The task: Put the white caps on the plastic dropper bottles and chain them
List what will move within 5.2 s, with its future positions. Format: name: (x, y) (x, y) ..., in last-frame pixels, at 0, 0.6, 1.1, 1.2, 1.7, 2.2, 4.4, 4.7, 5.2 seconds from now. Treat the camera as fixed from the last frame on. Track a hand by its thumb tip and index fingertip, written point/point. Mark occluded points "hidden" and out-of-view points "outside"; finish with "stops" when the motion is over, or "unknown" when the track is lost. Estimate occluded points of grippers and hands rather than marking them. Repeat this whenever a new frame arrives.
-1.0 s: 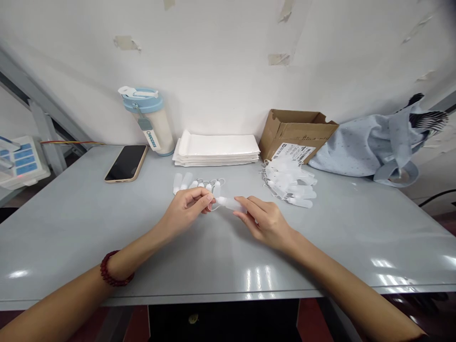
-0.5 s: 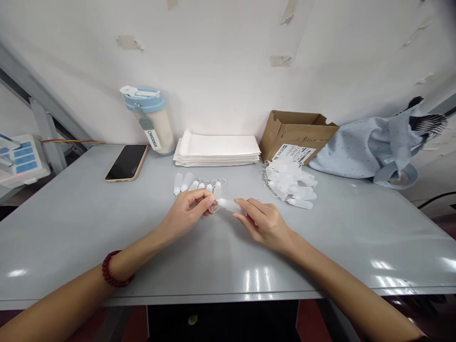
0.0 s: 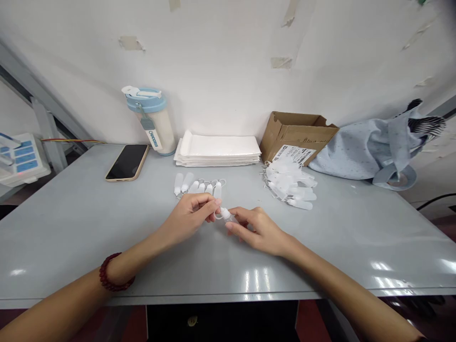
translucent dropper bottle with white cap: (229, 217) (232, 215) (231, 216) (230, 218) (230, 219) (232, 200) (227, 193) stops
left hand: (221, 199)/(217, 217) (235, 235)/(227, 188) (233, 233)/(229, 191) (232, 234)/(229, 193) (230, 234)/(229, 196) (229, 218)/(224, 183) (210, 190)/(208, 178) (212, 192)/(209, 180) (211, 194)/(208, 180)
right hand: (227, 226)/(224, 227) (231, 209)/(223, 223) (230, 211)/(220, 223) (231, 211)/(220, 222) (230, 212)/(221, 225) (231, 204)/(228, 207) unknown

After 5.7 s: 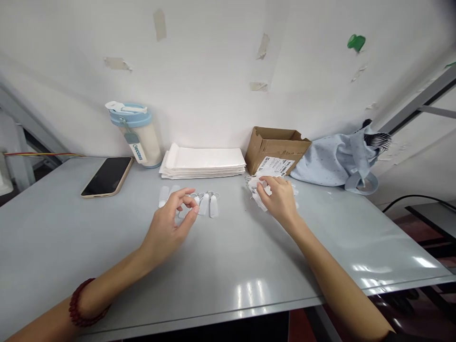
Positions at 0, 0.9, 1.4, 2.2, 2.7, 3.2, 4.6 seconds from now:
translucent dropper bottle with white cap: (266, 188) (230, 204) (226, 207) (226, 207) (224, 209) (221, 212) (220, 214)
left hand: (196, 207)/(194, 194) (200, 206)/(204, 212) (203, 210)/(205, 217) (202, 210)/(206, 217) (203, 212)/(204, 220) (203, 214)/(204, 223) (202, 214)/(203, 226)
right hand: (260, 183)/(258, 182) (240, 199)/(237, 204) (237, 203)/(233, 206) (237, 202)/(233, 206) (235, 206)/(232, 207) (231, 210)/(229, 210) (231, 212)/(228, 212)

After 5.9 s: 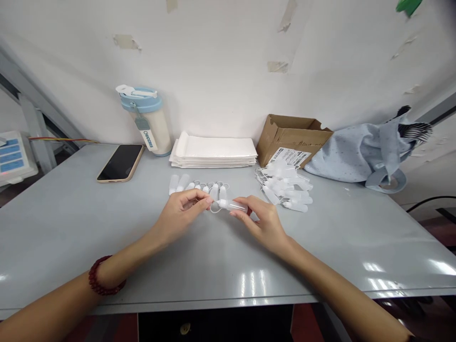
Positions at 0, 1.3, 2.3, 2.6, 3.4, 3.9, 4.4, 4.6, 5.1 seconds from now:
translucent dropper bottle with white cap: (232, 205) (231, 214) (230, 209) (229, 214) (200, 197) (204, 195) (204, 195) (204, 195) hidden
translucent dropper bottle with white cap: (271, 195) (271, 195) (271, 195) (271, 195) hidden hidden (267, 192) (269, 192) (247, 195)
left hand: (214, 199)/(212, 209) (214, 209)/(211, 222) (213, 201)/(217, 200) (232, 234)/(224, 187) (202, 210)/(202, 182) (196, 205)/(201, 175) (204, 201)/(205, 175) (207, 200)/(206, 173) (213, 204)/(217, 187)
right hand: (233, 211)/(232, 205) (236, 216)/(228, 222) (231, 213)/(227, 211) (233, 209)/(225, 215) (255, 188)/(252, 187) (268, 191)/(269, 186) (266, 197)/(269, 198) (266, 191)/(265, 194) (253, 191)/(245, 194)

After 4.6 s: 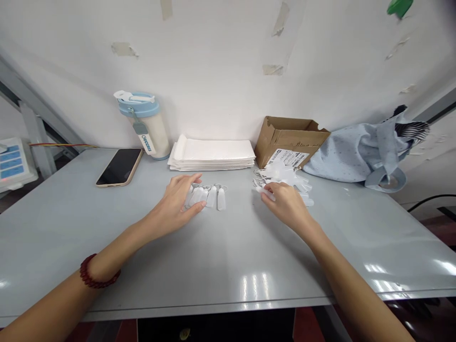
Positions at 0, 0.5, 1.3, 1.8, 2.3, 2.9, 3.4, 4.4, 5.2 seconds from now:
translucent dropper bottle with white cap: (267, 194) (243, 197) (230, 213) stops
left hand: (205, 203)/(204, 175) (211, 207)/(215, 189) (212, 206)/(212, 213) (210, 204)/(213, 209) (211, 203)/(210, 213) (210, 203)/(207, 215) (211, 202)/(207, 214) (214, 206)/(211, 217) (213, 202)/(209, 216)
right hand: (264, 193)/(264, 195) (250, 193)/(243, 197) (238, 208)/(229, 209) (235, 211)/(228, 210) stops

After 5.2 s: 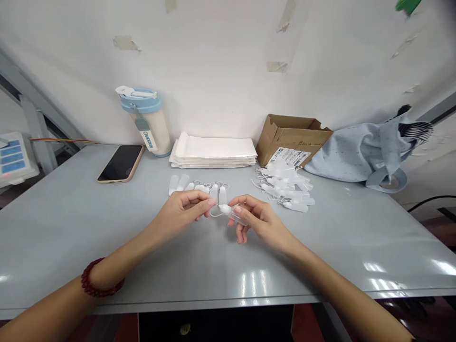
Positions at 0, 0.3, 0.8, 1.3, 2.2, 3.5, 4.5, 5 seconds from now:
translucent dropper bottle with white cap: (231, 213) (226, 209) (226, 211) (225, 212) (224, 211) (225, 214) stops
left hand: (214, 200)/(211, 213) (212, 197)/(206, 210) (213, 202)/(207, 213) (213, 202)/(209, 213) (209, 195)/(205, 209) (229, 233)/(221, 185) (225, 231)/(223, 191) (226, 231)/(224, 192)
right hand: (235, 206)/(229, 209) (231, 213)/(228, 218) (230, 214)/(234, 229) (229, 216)/(234, 231) (227, 214)/(226, 228) (229, 208)/(215, 219) (226, 212)/(214, 228) (223, 213)/(214, 221)

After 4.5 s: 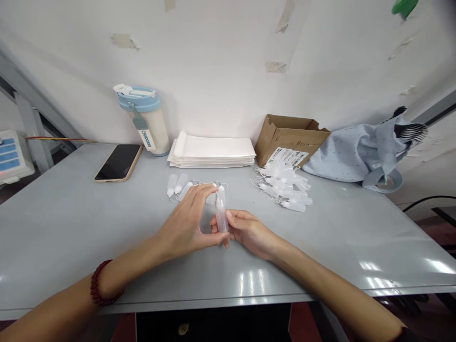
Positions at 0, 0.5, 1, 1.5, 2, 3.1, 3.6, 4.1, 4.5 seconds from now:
left hand: (224, 230)/(222, 191) (224, 230)/(222, 191) (224, 232)/(223, 193) (224, 233)/(223, 194) (224, 232)/(225, 194) (224, 231)/(224, 195) (227, 233)/(223, 191) (208, 200)/(216, 198) (206, 203)/(218, 200)
right hand: (224, 212)/(212, 227) (221, 212)/(213, 220) (223, 213)/(211, 223) (223, 213)/(211, 224) (223, 214)/(211, 225) (224, 213)/(211, 224) (225, 213)/(212, 224) (231, 204)/(215, 219) (230, 204)/(217, 217)

